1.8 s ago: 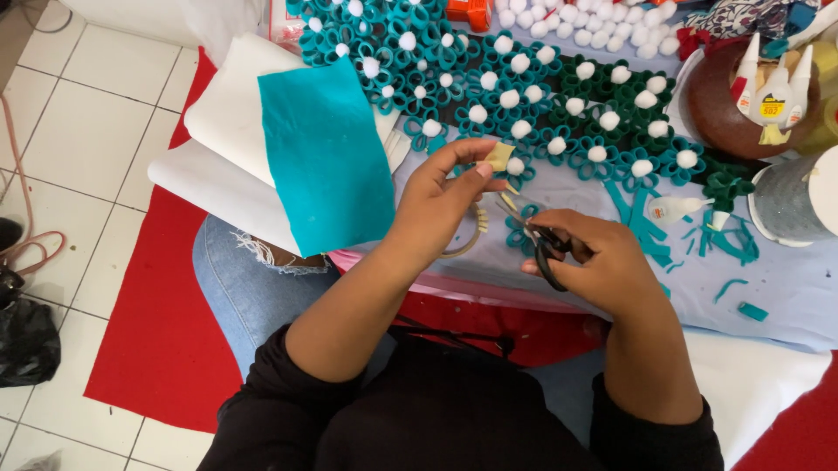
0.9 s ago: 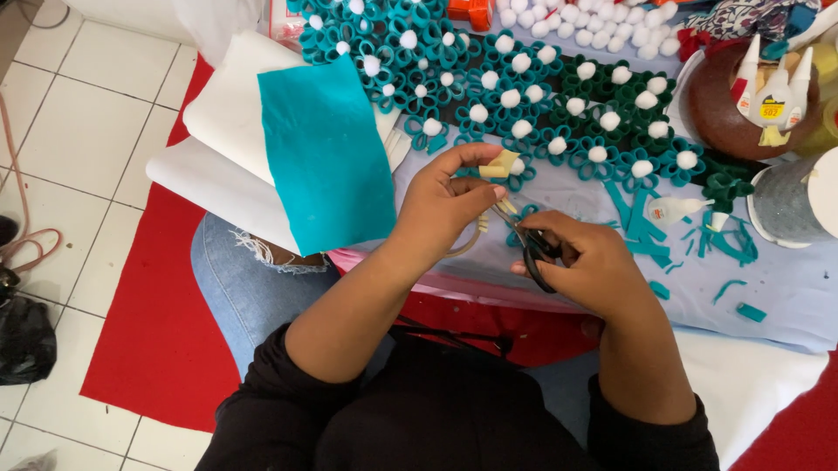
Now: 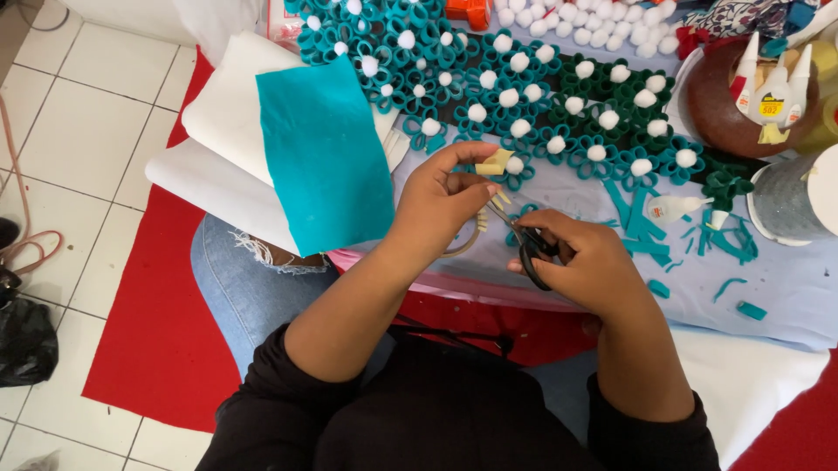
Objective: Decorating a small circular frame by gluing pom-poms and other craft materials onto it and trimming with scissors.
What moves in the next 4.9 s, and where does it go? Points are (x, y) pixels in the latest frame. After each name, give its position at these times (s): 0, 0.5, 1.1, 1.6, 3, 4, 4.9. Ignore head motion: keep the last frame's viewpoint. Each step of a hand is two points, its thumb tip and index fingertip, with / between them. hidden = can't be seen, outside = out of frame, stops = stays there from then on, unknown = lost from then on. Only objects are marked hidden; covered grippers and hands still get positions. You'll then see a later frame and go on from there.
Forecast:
black-handled scissors: (526, 243) (526, 242) (528, 244) (566, 226) (553, 228) stops
piece of yellow tape: (495, 162) (495, 165) (498, 172) (508, 172) (515, 198) (514, 194) (482, 132)
left hand: (492, 190)/(496, 151) (492, 191)/(498, 153) (494, 194)/(496, 160) (492, 182)/(501, 157) (502, 197)/(511, 184) (501, 195)/(502, 159) (473, 165)/(468, 128)
right hand: (517, 265)/(520, 225) (517, 264)/(519, 224) (525, 267)/(520, 226) (549, 254)/(558, 207) (537, 250)/(550, 212) (536, 245)/(549, 209) (539, 243)/(541, 197)

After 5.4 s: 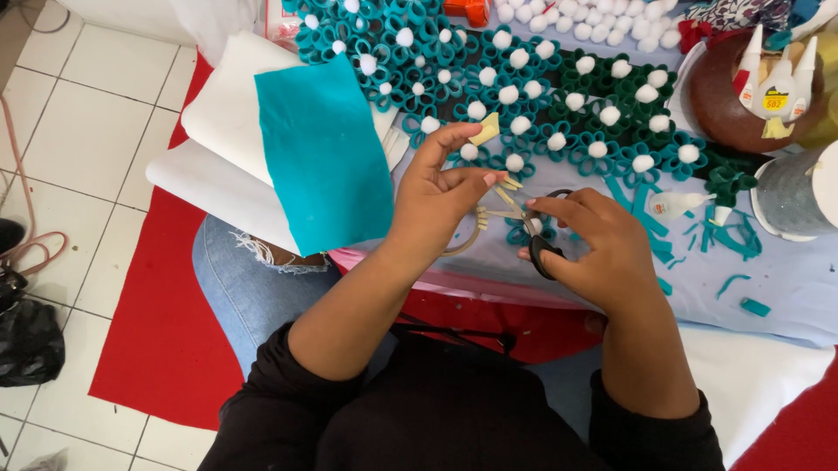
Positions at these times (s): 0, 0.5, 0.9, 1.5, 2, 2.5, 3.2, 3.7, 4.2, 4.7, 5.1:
black-handled scissors: (536, 229) (534, 230) (532, 230) (530, 229) (530, 230) (524, 233) (571, 208) (554, 217) stops
piece of yellow tape: (486, 128) (484, 134) (482, 135) (470, 142) (473, 148) (470, 149) (505, 178) (508, 187) stops
left hand: (488, 175)/(478, 127) (492, 179)/(481, 131) (495, 182)/(480, 133) (494, 183)/(478, 137) (498, 185)/(489, 139) (495, 182)/(483, 138) (489, 170)/(486, 128) (497, 180)/(489, 130) (503, 189)/(495, 138) stops
right hand: (536, 248)/(524, 200) (529, 246)/(523, 202) (522, 247)/(522, 202) (521, 247)/(521, 200) (533, 249)/(525, 203) (526, 253)/(521, 205) (549, 222)/(573, 177) (539, 230)/(551, 189) stops

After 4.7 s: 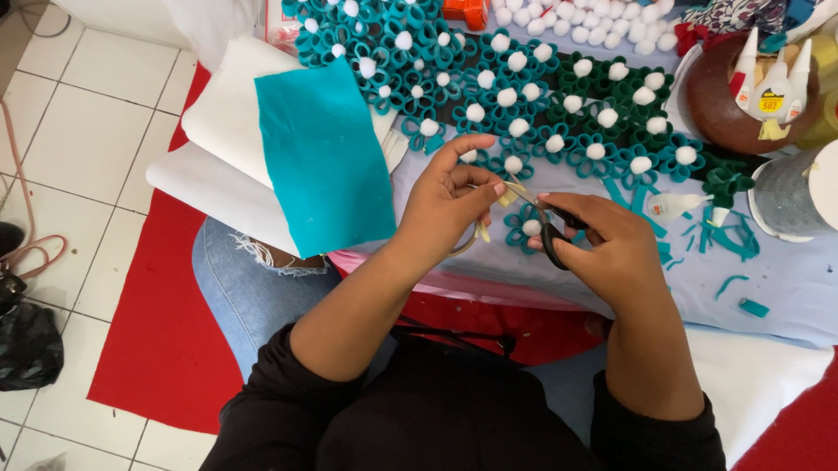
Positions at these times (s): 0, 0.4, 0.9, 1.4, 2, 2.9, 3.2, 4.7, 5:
black-handled scissors: (549, 220) (549, 219) (548, 218) (550, 216) (556, 218) (532, 241) (525, 243) (549, 222) (550, 219)
piece of yellow tape: (507, 194) (507, 194) (505, 190) (506, 188) (480, 131) (493, 129) (485, 131) (507, 188) (506, 181)
left hand: (499, 189)/(491, 141) (499, 190)/(491, 141) (498, 188)/(491, 141) (498, 189)/(492, 143) (456, 151)/(458, 121) (490, 179)/(468, 121) (494, 183)/(465, 122) (496, 175)/(485, 135) (493, 173)/(482, 131)
right hand: (535, 238)/(545, 196) (538, 235)/(546, 195) (546, 229)/(547, 193) (552, 229)/(546, 192) (543, 233)/(554, 191) (516, 262)/(513, 221) (511, 262)/(507, 223) (533, 240)/(542, 195) (535, 240)/(546, 195)

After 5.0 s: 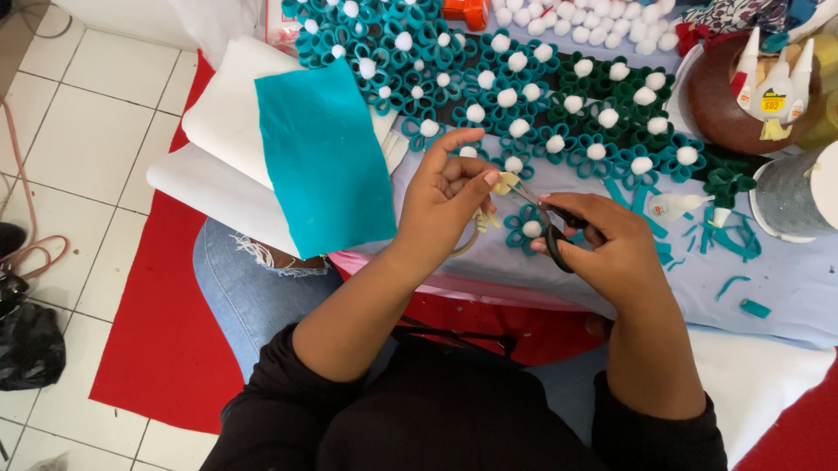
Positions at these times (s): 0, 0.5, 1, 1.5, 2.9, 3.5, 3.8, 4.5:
black-handled scissors: (550, 221) (548, 221) (548, 222) (547, 220) (530, 228) (524, 232) (520, 235) (508, 241)
piece of yellow tape: (505, 183) (511, 194) (510, 196) (508, 194) (490, 135) (491, 145) (478, 151) (456, 158)
left hand: (492, 175)/(481, 133) (503, 194)/(498, 141) (502, 194)/(497, 140) (500, 194)/(496, 141) (477, 168)/(466, 122) (492, 179)/(468, 122) (483, 188)/(459, 122) (466, 191)/(441, 120)
right hand: (535, 242)/(546, 196) (536, 237)/(547, 195) (536, 242)/(546, 200) (537, 240)/(548, 201) (516, 244)/(525, 200) (510, 254)/(519, 211) (508, 257)/(514, 210) (508, 250)/(503, 211)

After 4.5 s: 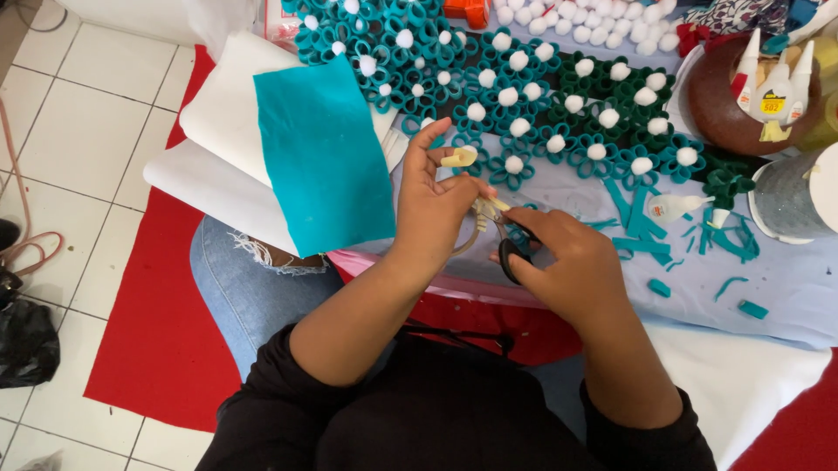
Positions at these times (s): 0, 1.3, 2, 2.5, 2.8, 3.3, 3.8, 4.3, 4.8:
black-handled scissors: (511, 241) (559, 233) (557, 231) (557, 231) (557, 230) (556, 223) (567, 214) (570, 217) (574, 229)
piece of yellow tape: (460, 157) (501, 151) (511, 195) (512, 196) (513, 196) (513, 195) (494, 161) (485, 136) (499, 141)
left hand: (469, 190)/(445, 119) (482, 180)/(465, 116) (510, 197)/(492, 129) (511, 200)/(496, 131) (511, 200)/(495, 131) (509, 197)/(494, 132) (480, 168)/(470, 121) (467, 163)/(459, 117) (497, 200)/(484, 122)
right hand: (510, 250)/(506, 211) (546, 267)/(544, 214) (543, 253)/(553, 207) (543, 251)/(552, 206) (545, 249)/(553, 205) (558, 239)/(557, 202) (573, 226)/(567, 182) (558, 234)/(567, 188) (557, 255)/(563, 201)

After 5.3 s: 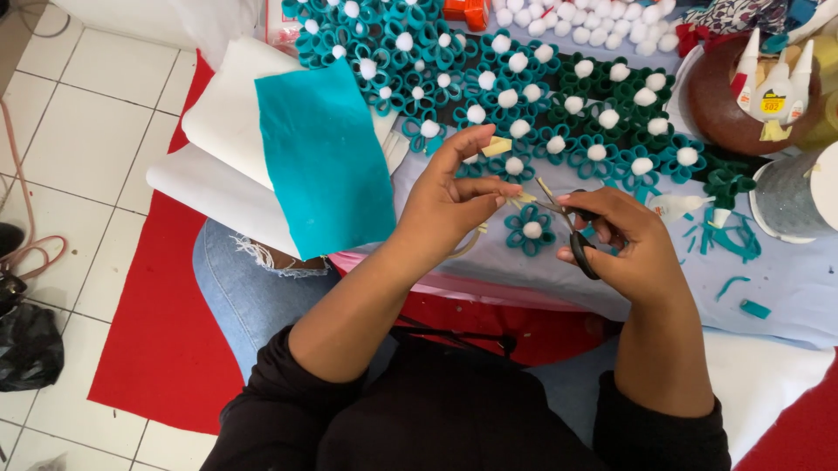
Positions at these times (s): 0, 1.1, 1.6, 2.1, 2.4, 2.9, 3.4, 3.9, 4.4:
black-handled scissors: (574, 226) (561, 264) (559, 266) (557, 267) (556, 270) (556, 271) (554, 271) (549, 286) (644, 219)
piece of yellow tape: (496, 147) (513, 197) (514, 199) (515, 206) (517, 214) (523, 219) (534, 212) (525, 194) (497, 126)
left hand: (497, 204)/(490, 133) (496, 236)/(523, 159) (490, 238)/(526, 166) (491, 241)/(536, 175) (489, 241)/(544, 182) (485, 236)/(553, 193) (486, 238)/(551, 179) (482, 235)/(536, 159) (489, 181)/(480, 81)
right hand: (559, 260)/(563, 199) (566, 300)/(541, 252) (568, 302)/(538, 254) (565, 300)/(539, 256) (565, 304)/(538, 261) (563, 305)/(537, 263) (569, 301)/(537, 260) (565, 319)/(535, 279) (639, 248)/(650, 195)

